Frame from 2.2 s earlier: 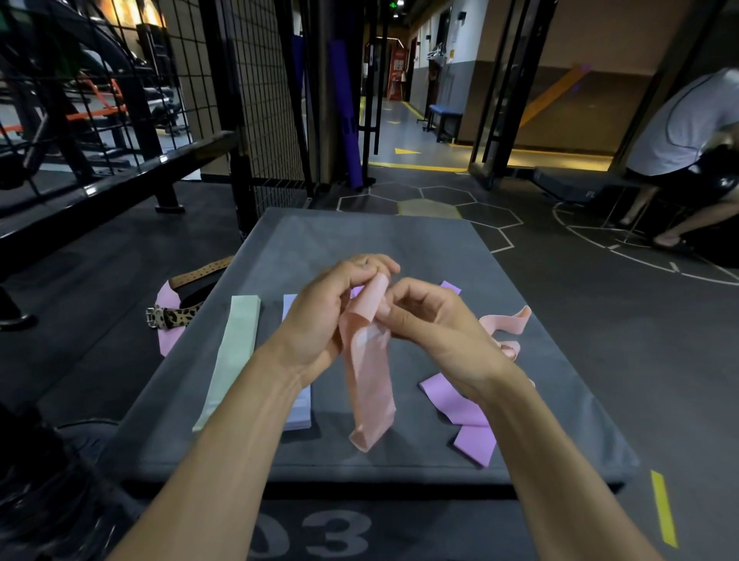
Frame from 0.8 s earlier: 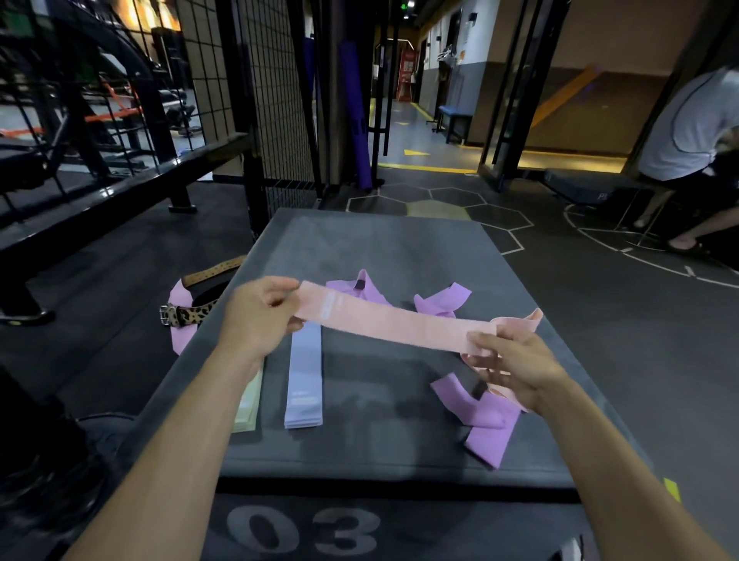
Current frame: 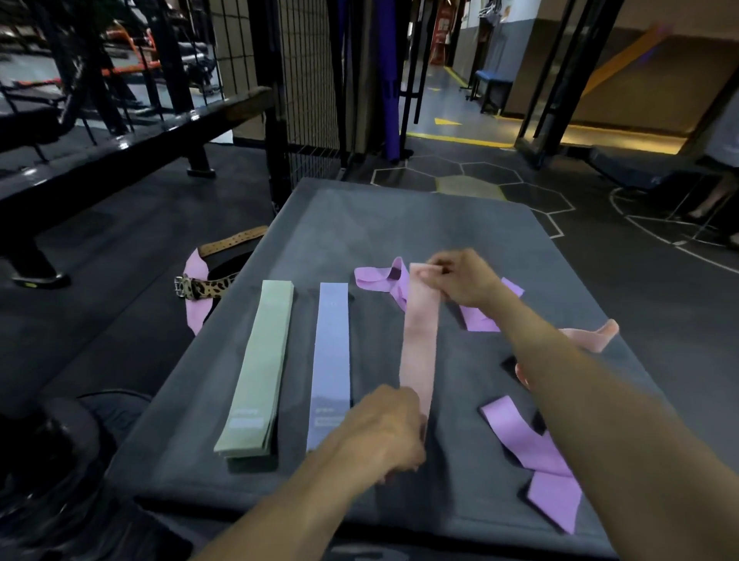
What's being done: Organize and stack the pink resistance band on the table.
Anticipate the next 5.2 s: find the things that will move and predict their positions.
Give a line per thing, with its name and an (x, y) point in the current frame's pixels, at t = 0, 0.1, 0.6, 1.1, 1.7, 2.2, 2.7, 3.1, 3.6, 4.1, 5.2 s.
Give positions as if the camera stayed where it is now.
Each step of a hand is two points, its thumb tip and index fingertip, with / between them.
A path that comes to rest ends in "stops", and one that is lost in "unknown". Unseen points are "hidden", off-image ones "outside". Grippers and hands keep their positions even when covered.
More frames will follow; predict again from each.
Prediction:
pink resistance band: (419, 345) (412, 346) (388, 351) (390, 353) (394, 359) (384, 348) (387, 352) (388, 350) (389, 353) (424, 417) (424, 417)
pink resistance band: hidden hidden hidden hidden hidden hidden (584, 405) (584, 405) (584, 405) (584, 405) (591, 371)
purple resistance band: (386, 279) (386, 279) (386, 279) (434, 259) (480, 275) stops
left hand: (411, 445)/(403, 435) (410, 457)/(403, 444) (405, 440)/(397, 424) (404, 440)/(396, 427) (389, 446)/(393, 423) (393, 446)/(397, 416) (405, 443)/(403, 419) (405, 426)/(409, 414) (402, 431)/(411, 423) (449, 445)/(443, 441) (450, 397)/(461, 399)
right hand: (428, 277)/(429, 283) (405, 285)/(409, 289) (385, 288)/(390, 297) (447, 253)/(442, 259) (395, 287)/(396, 290) (380, 286)/(387, 285) (386, 290)/(388, 292) (386, 288)/(389, 290) (388, 285)/(390, 283) (554, 343)/(544, 339) (608, 359)/(595, 355)

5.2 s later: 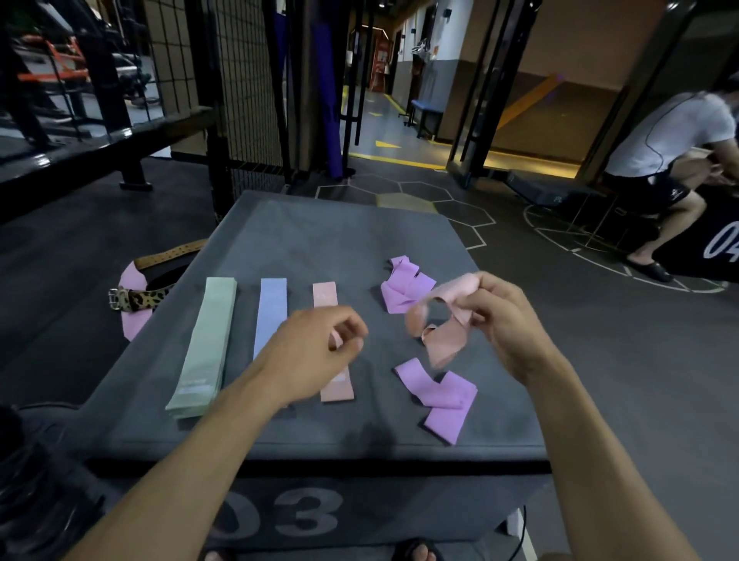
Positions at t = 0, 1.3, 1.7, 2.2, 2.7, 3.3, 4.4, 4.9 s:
pink resistance band: (445, 310) (422, 306) (383, 396) (368, 389) (381, 330) (382, 292) (330, 333) (329, 332)
left hand: (355, 339)/(362, 339) (331, 313)/(332, 298) (380, 318)/(379, 294) (384, 299)/(372, 276) (370, 389)/(369, 380) (347, 374)/(343, 386) (326, 371)/(322, 357) (326, 371)/(319, 346)
right hand: (458, 304)/(452, 303) (462, 313)/(446, 313) (409, 409)/(402, 399) (376, 313)/(381, 313) (408, 251)/(415, 250) (418, 203)/(417, 205) (329, 283)/(327, 282) (331, 284)/(326, 282)

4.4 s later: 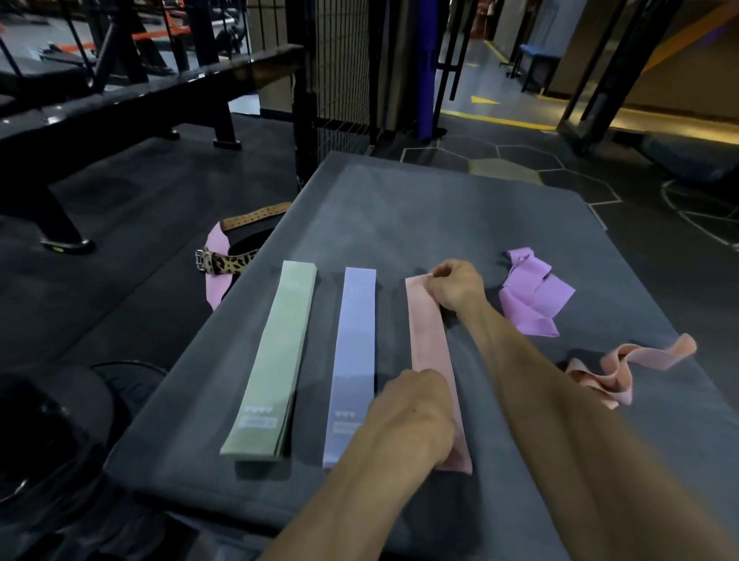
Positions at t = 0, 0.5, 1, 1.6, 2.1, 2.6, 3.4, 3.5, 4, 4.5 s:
pink resistance band: (432, 356) (433, 355) (434, 357) (450, 374) (454, 385) (445, 374) (432, 379) stops
left hand: (431, 426)/(422, 396) (431, 427)/(419, 379) (429, 431)/(417, 382) (440, 434)/(455, 422) (446, 486)/(453, 478) (428, 504)/(447, 481) (440, 470)/(445, 455) (441, 469)/(448, 452) (439, 470)/(442, 454) (445, 473)/(442, 450)
right hand: (430, 281)/(428, 279) (431, 281)/(426, 279) (430, 281)/(425, 280) (431, 279)/(426, 280) (431, 276)/(425, 278) (428, 280)/(425, 277) (425, 286)/(422, 282) (424, 285)/(421, 281) (415, 284)/(419, 289) (413, 285)/(417, 279)

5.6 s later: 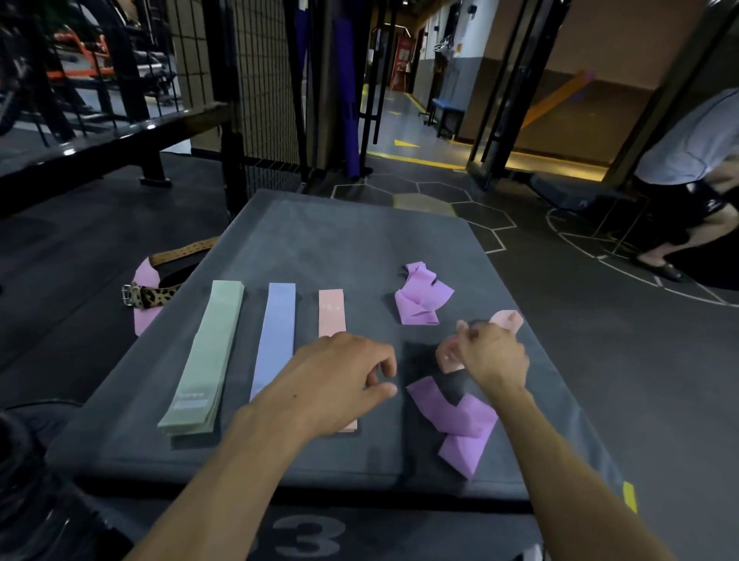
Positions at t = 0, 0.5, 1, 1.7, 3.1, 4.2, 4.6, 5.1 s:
pink resistance band: (468, 341) (424, 343) (433, 337) (353, 410) (374, 347) (333, 327) (325, 335) (326, 341)
left hand: (396, 380)/(392, 371) (349, 299)/(357, 319) (364, 335)/(376, 347) (380, 322)/(398, 302) (251, 365)/(266, 340) (305, 401)/(314, 398) (316, 398)/(313, 361) (325, 388)/(315, 365)
right hand: (467, 321)/(472, 348) (443, 329)/(439, 303) (467, 327)/(463, 302) (398, 344)/(360, 339) (486, 303)/(478, 291) (343, 257)/(346, 255) (322, 286)/(325, 284) (327, 293)/(327, 290)

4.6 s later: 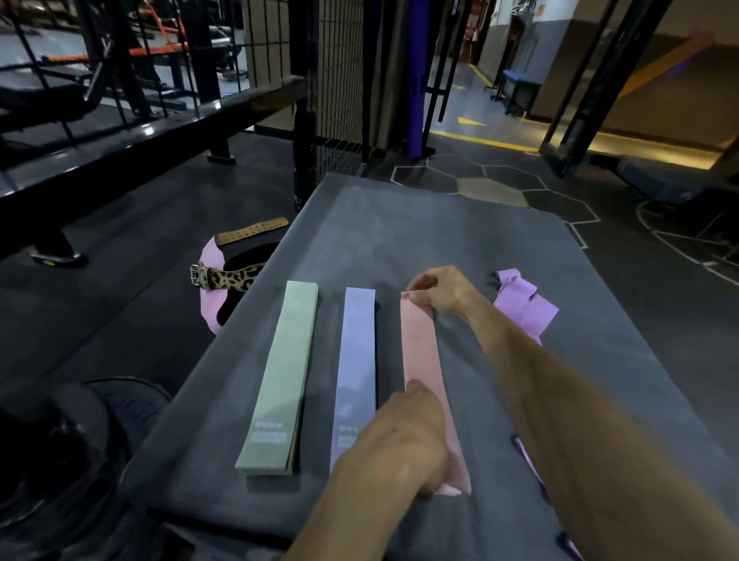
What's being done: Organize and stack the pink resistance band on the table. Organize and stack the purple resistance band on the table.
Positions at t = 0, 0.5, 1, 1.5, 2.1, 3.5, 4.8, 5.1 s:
pink resistance band: (424, 370) (422, 376) (424, 371) (426, 374) (428, 376) (448, 409) (502, 466) (502, 466)
purple resistance band: (531, 465) (531, 465) (531, 465) (531, 465) (531, 465) (531, 465) (548, 468) (585, 453)
left hand: (421, 460)/(410, 404) (428, 444)/(409, 404) (432, 454)/(423, 413) (433, 450)/(419, 408) (430, 423)/(413, 397) (455, 492)/(446, 448) (475, 516)/(488, 497) (511, 451)/(518, 447)
right hand: (406, 297)/(409, 294) (410, 304)/(410, 300) (409, 300)/(410, 298) (409, 303)/(410, 301) (430, 299)/(438, 288) (453, 454)/(446, 416) (581, 485)/(582, 485) (640, 461)/(631, 468)

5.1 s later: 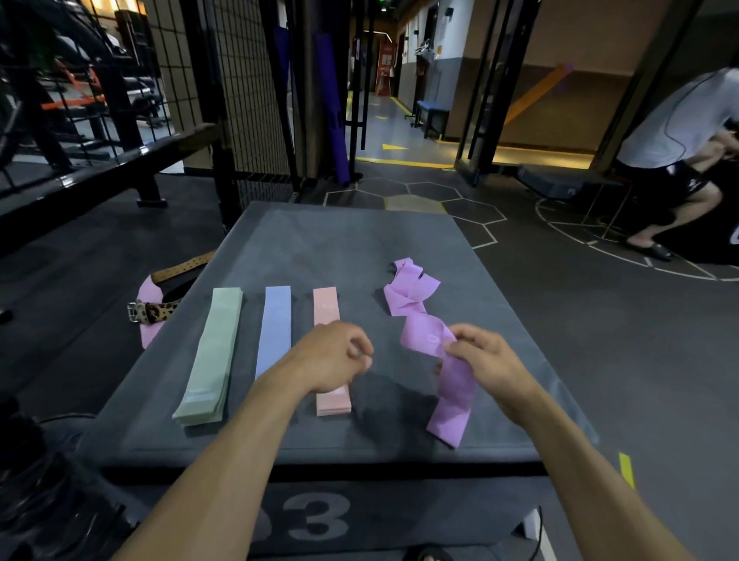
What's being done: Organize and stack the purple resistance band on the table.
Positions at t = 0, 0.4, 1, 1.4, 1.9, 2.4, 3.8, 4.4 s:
purple resistance band: (450, 372) (443, 368) (408, 330) (395, 351) (421, 351) (432, 335) (395, 347) (403, 349)
purple resistance band: (406, 273) (406, 273) (406, 273) (406, 273) (406, 273) (420, 265) (427, 276) (427, 276)
purple resistance band: (410, 296) (410, 296) (410, 296) (410, 296) (410, 296) (453, 297) (452, 306) (452, 306)
left hand: (367, 358)/(372, 355) (409, 311)/(413, 316) (392, 245)/(396, 253) (388, 267)/(385, 277) (404, 291)/(404, 296) (430, 272)/(429, 276) (385, 293)/(378, 295) (413, 296)/(410, 294)
right hand: (446, 348)/(436, 350) (435, 337)/(422, 349) (425, 356)/(418, 359) (413, 371)/(417, 375) (433, 363)/(433, 370) (441, 356)/(436, 361) (424, 395)/(417, 396) (429, 386)/(433, 397)

